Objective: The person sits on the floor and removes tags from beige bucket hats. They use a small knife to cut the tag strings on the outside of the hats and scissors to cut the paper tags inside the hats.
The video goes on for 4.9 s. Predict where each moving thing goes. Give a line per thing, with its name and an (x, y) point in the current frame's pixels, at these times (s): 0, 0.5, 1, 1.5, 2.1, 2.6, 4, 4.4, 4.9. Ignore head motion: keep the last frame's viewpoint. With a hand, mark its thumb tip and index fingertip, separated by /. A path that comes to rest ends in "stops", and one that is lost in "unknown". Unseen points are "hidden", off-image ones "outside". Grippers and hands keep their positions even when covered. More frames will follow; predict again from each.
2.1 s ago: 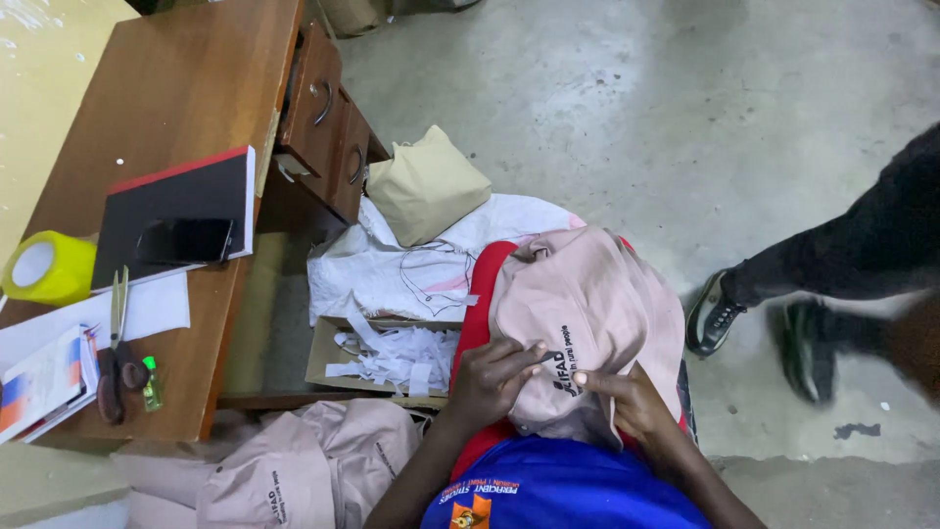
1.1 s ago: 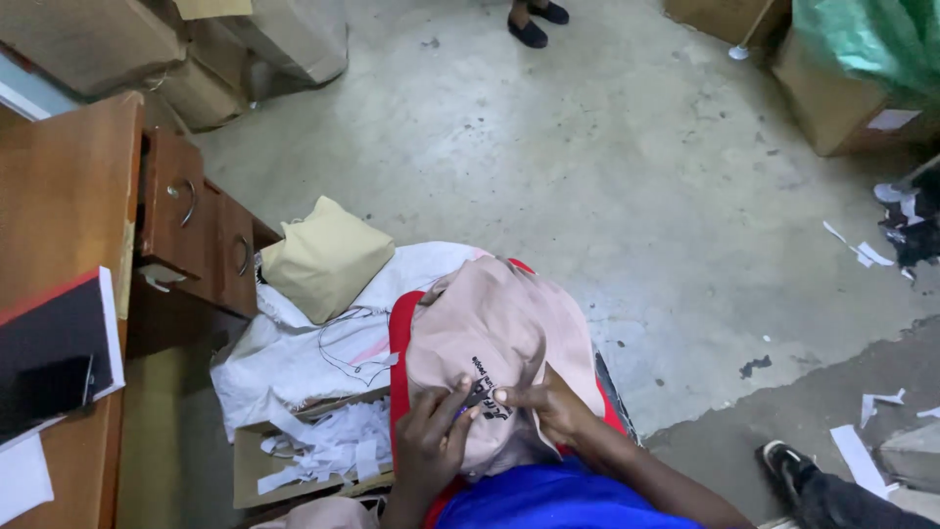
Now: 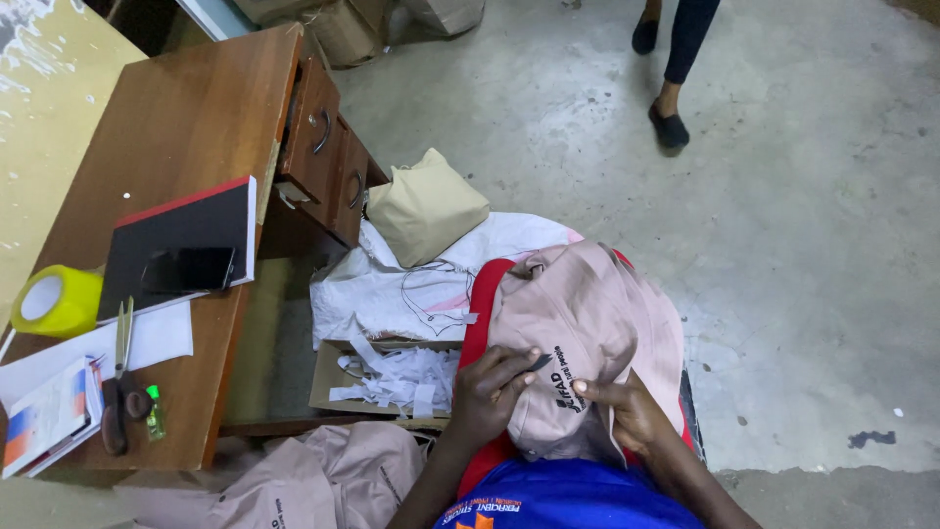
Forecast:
beige bucket hat: (587, 350) (586, 352) (585, 359) (578, 353) (566, 351) (586, 355) stops
purple thread snips: (530, 367) (538, 364) (541, 357) (501, 350) (523, 384) (449, 352) (517, 364) (526, 361) (524, 397)
left hand: (533, 373)/(538, 352) (539, 370)/(548, 349) (555, 363)/(555, 340) (516, 350)/(509, 324) (544, 379)/(561, 371) (457, 335)/(449, 307) (529, 370)/(532, 343) (532, 366)/(537, 343) (544, 397)/(561, 384)
right hand: (571, 388)/(561, 341) (570, 390)/(560, 342) (673, 222)/(690, 257) (632, 208)/(646, 246) (590, 357)/(576, 365) (621, 370)/(602, 361) (629, 386)/(611, 374) (635, 378)/(621, 366) (607, 349)/(573, 352)

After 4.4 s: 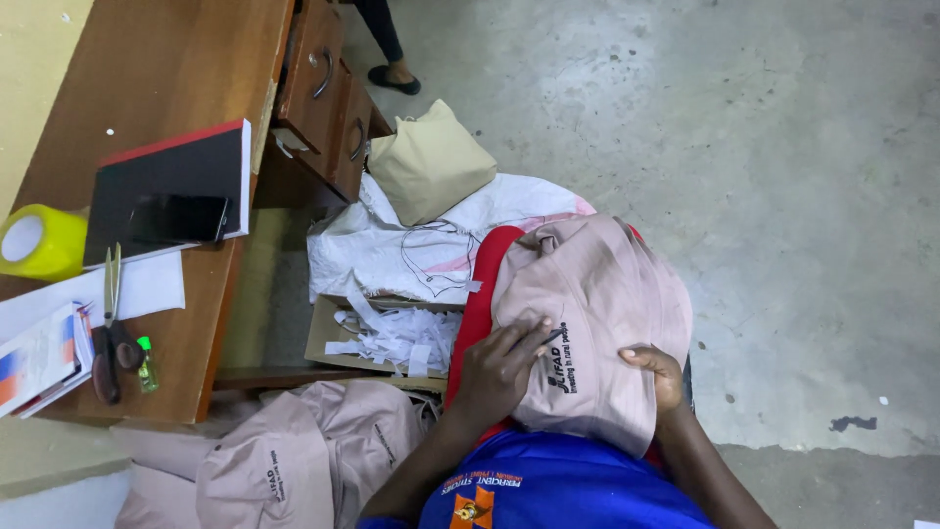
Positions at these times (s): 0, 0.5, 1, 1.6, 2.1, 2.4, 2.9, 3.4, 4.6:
purple thread snips: (540, 342) (536, 381) (490, 353) (531, 347) (560, 370) (555, 371) (550, 368) (553, 367) (541, 362)
left hand: (546, 348)/(554, 325) (558, 382)/(577, 370) (510, 344)/(510, 314) (542, 343)/(547, 324) (562, 377)/(567, 342) (556, 376)/(561, 344) (560, 379)/(563, 356) (559, 378)/(566, 354) (559, 370)/(565, 355)
right hand: (638, 357)/(624, 345) (622, 332)/(585, 332) (633, 343)/(598, 342) (576, 373)/(578, 345) (577, 357)/(577, 320) (586, 361)/(585, 339) (577, 358)/(582, 334) stops

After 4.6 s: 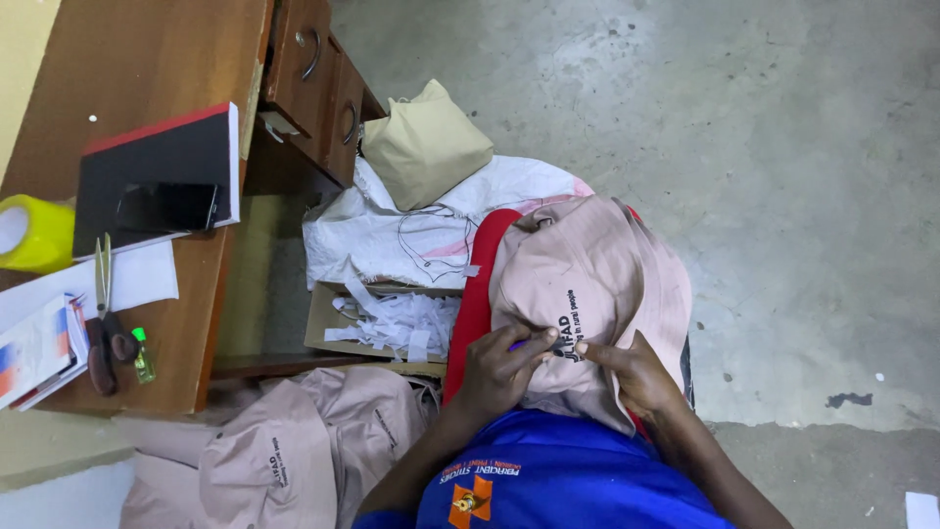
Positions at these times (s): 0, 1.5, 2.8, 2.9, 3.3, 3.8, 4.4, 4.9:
beige bucket hat: (590, 309) (592, 310) (599, 305) (594, 306) (584, 310) (594, 285) (588, 276) (613, 317)
purple thread snips: (529, 345) (545, 351) (347, 316) (331, 317) (263, 323) (171, 331) stops
white paper tag: hidden hidden hidden hidden hidden (550, 253) (571, 305) (588, 348)
left hand: (550, 353)/(555, 337) (554, 357)/(555, 337) (369, 293)/(364, 270) (288, 292)/(264, 274) (176, 309)/(170, 306) (507, 332)/(524, 324) (556, 285)/(550, 282) (572, 353)/(565, 355)
right hand: (565, 346)/(568, 320) (561, 351)/(572, 312) (611, 320)/(615, 289) (599, 327)/(602, 288) (601, 345)/(597, 302) (555, 331)/(565, 286) (589, 310)/(581, 298) (653, 243)/(612, 255)

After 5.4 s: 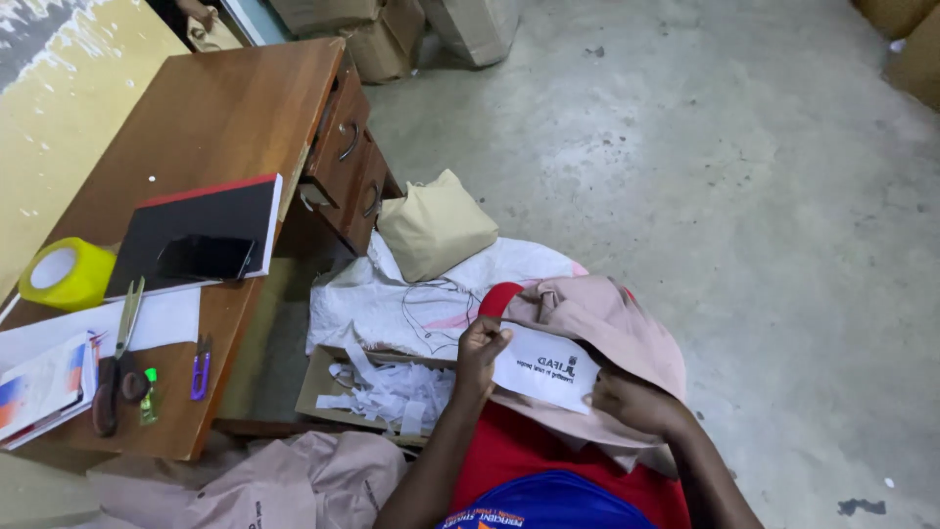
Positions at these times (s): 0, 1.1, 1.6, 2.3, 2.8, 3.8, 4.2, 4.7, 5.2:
beige bucket hat: (595, 360) (592, 364) (599, 376) (582, 376) (572, 358) (605, 342) (608, 349) (607, 352) (602, 315)
large black-handled scissors: (119, 357) (119, 357) (119, 357) (119, 357) (119, 357) (119, 357) (119, 357) (117, 350) (496, 477)
white paper tag: (545, 369) (561, 353) (582, 367) (570, 351) (579, 342) (610, 334) (627, 336) (614, 339) (618, 306)
left hand: (509, 332)/(496, 337) (531, 350)/(514, 317) (555, 382)/(550, 395) (546, 343)/(547, 338) (553, 380)/(532, 351) (551, 435)/(566, 430) (143, 396)/(113, 389) (124, 364)/(97, 395) (467, 522)/(516, 482)
right hand: (589, 399)/(607, 402) (563, 350)/(580, 349) (619, 360)/(616, 360) (568, 357)/(568, 337) (580, 354)/(582, 338) (599, 333)/(602, 350) (615, 335)/(625, 346) (605, 339)/(615, 334) (614, 300)/(615, 294)

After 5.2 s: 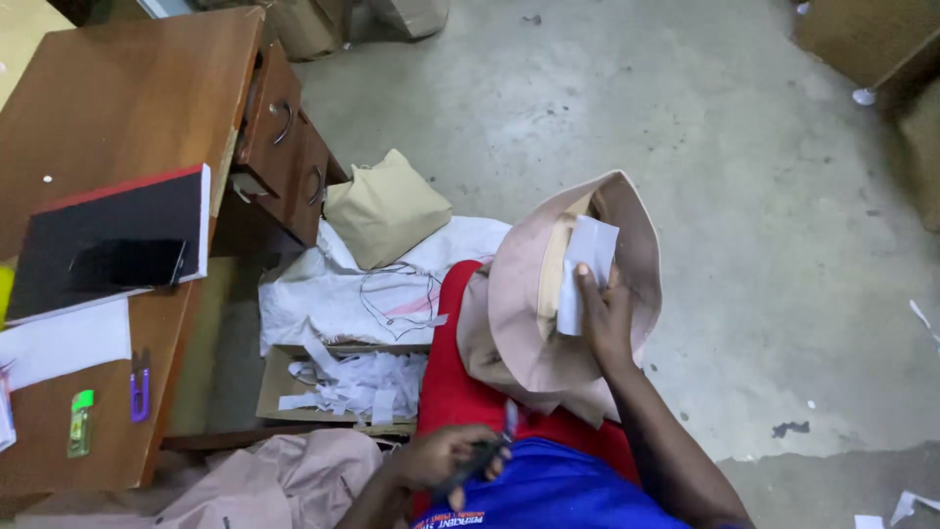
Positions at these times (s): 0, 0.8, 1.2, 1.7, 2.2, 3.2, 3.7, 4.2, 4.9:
beige bucket hat: (573, 282) (577, 263) (566, 269) (559, 276) (555, 281) (547, 309) (543, 311) (562, 308) (575, 363)
large black-handled scissors: (485, 453) (538, 370) (547, 359) (549, 355) (548, 355) (532, 354) (529, 361) (243, 349) (95, 409)
white paper tag: (587, 272) (591, 244) (575, 254) (564, 262) (566, 274) (552, 302) (556, 310) (570, 306) (540, 369)
left hand: (463, 500)/(505, 454) (537, 426)/(547, 409) (548, 410)/(564, 406) (550, 406)/(572, 403) (549, 407)/(574, 402) (537, 397)/(556, 399) (523, 415)/(542, 417) (269, 389)/(258, 384) (107, 433)/(89, 454)
right hand: (584, 267)/(583, 261) (592, 236)/(587, 252) (574, 252)/(572, 268) (564, 268)/(567, 279) (565, 279)/(573, 305) (553, 304)/(560, 322) (554, 312)/(547, 309) (566, 309)/(562, 303) (570, 354)/(536, 347)

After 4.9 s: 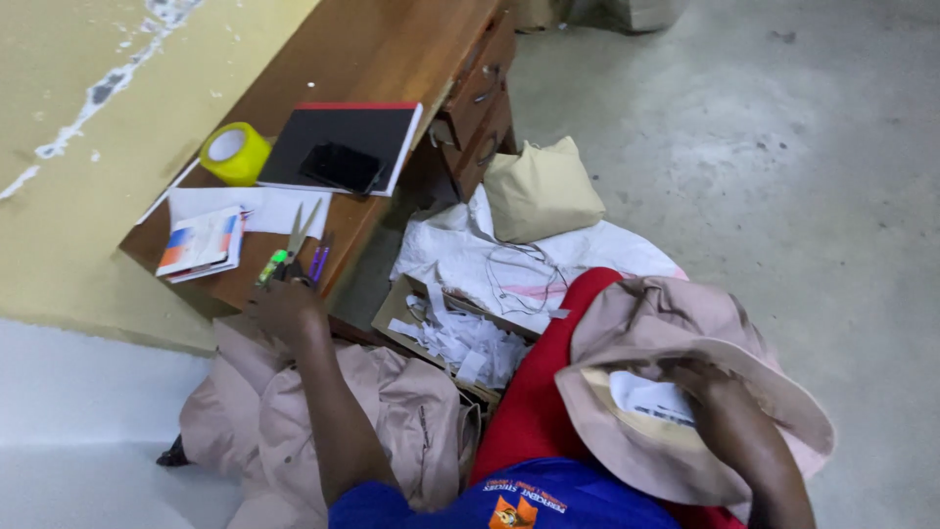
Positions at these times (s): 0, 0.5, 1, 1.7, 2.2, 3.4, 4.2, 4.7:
beige bucket hat: (693, 411) (686, 392) (678, 394) (673, 361) (676, 389) (668, 391) (674, 400) (743, 415)
white paper tag: (651, 400) (666, 397) (647, 392) (639, 376) (640, 405) (637, 396) (648, 399) (649, 441)
left hand: (291, 279)/(275, 289) (665, 390)/(668, 351) (523, 292)/(520, 292) (618, 373)/(606, 336) (617, 393)/(625, 391) (654, 382)/(650, 358) (643, 398)/(651, 399) (624, 437)/(654, 427)
right hand: (692, 400)/(656, 377) (652, 358)/(653, 378) (658, 401)/(650, 371) (659, 383)/(651, 371) (643, 382)/(636, 388) (657, 379)/(651, 379) (656, 388)/(662, 388) (671, 357)/(676, 356)

